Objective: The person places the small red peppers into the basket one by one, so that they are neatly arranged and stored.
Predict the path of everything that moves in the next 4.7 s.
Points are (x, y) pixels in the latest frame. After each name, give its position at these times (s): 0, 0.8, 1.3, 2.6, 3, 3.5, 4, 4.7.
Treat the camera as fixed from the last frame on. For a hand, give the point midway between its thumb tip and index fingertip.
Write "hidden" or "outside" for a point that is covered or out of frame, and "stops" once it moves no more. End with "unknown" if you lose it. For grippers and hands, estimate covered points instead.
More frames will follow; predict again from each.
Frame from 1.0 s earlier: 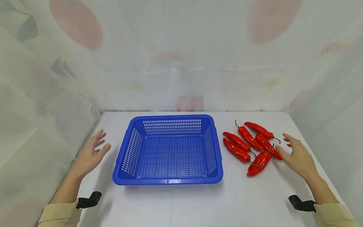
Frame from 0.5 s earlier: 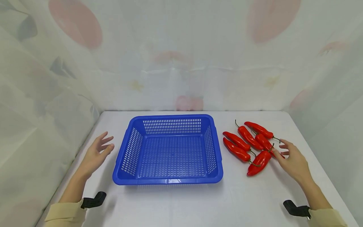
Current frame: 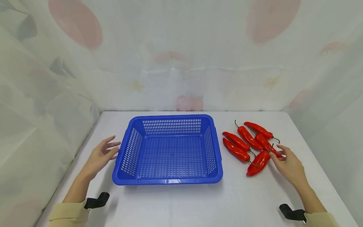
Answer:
red chili pepper: (259, 163) (259, 163) (259, 164) (262, 166) (265, 166) (267, 161) (265, 151) (251, 139)
left hand: (110, 144) (118, 144) stops
right hand: (271, 151) (268, 157) (265, 156) (262, 157) (264, 155) (264, 150) (261, 141) (247, 129)

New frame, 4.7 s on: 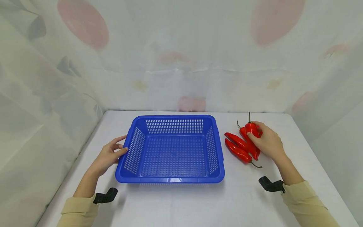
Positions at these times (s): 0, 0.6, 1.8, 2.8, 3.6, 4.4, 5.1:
red chili pepper: (253, 141) (236, 133) (203, 132) (182, 135) (165, 142) (159, 151) (153, 155)
right hand: (249, 130) (232, 121) (198, 120) (179, 124) (161, 131) (155, 140) (150, 145)

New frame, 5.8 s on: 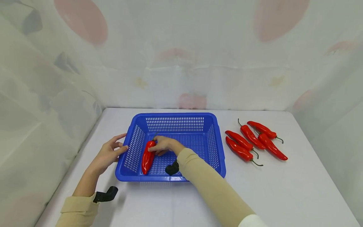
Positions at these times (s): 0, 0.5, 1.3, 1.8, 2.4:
right hand: (146, 146) (144, 148) (145, 148) (148, 143) (151, 139)

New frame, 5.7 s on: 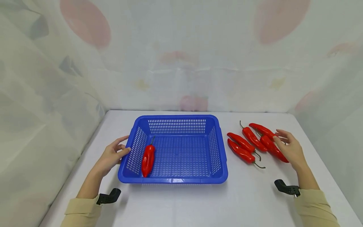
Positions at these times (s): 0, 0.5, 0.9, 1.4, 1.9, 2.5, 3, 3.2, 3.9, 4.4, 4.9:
red chili pepper: (274, 148) (274, 148) (274, 148) (273, 147) (273, 147) (273, 143) (270, 137) (266, 134) (246, 127) (233, 121) (219, 122)
right hand: (273, 134) (273, 140) (269, 143) (267, 145) (267, 145) (267, 141) (264, 135) (260, 133) (241, 123) (227, 116) (214, 115)

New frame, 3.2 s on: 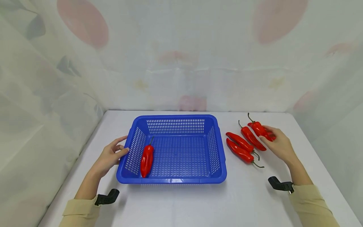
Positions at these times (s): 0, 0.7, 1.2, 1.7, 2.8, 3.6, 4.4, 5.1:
red chili pepper: (265, 134) (245, 126) (231, 120) (218, 122) (191, 131) (175, 137) (165, 144) (162, 151)
right hand: (258, 132) (239, 123) (226, 116) (212, 115) (184, 123) (167, 129) (159, 135) (156, 142)

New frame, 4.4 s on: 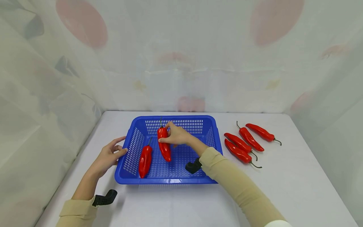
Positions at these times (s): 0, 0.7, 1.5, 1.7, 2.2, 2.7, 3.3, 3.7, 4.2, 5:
red chili pepper: (164, 144) (161, 152) (158, 158) (158, 159) (158, 161) (157, 161) (155, 162) stops
right hand: (158, 136) (155, 142) (152, 149) (152, 150) (152, 152) (152, 152) (152, 153) (152, 153) (152, 153) (154, 150)

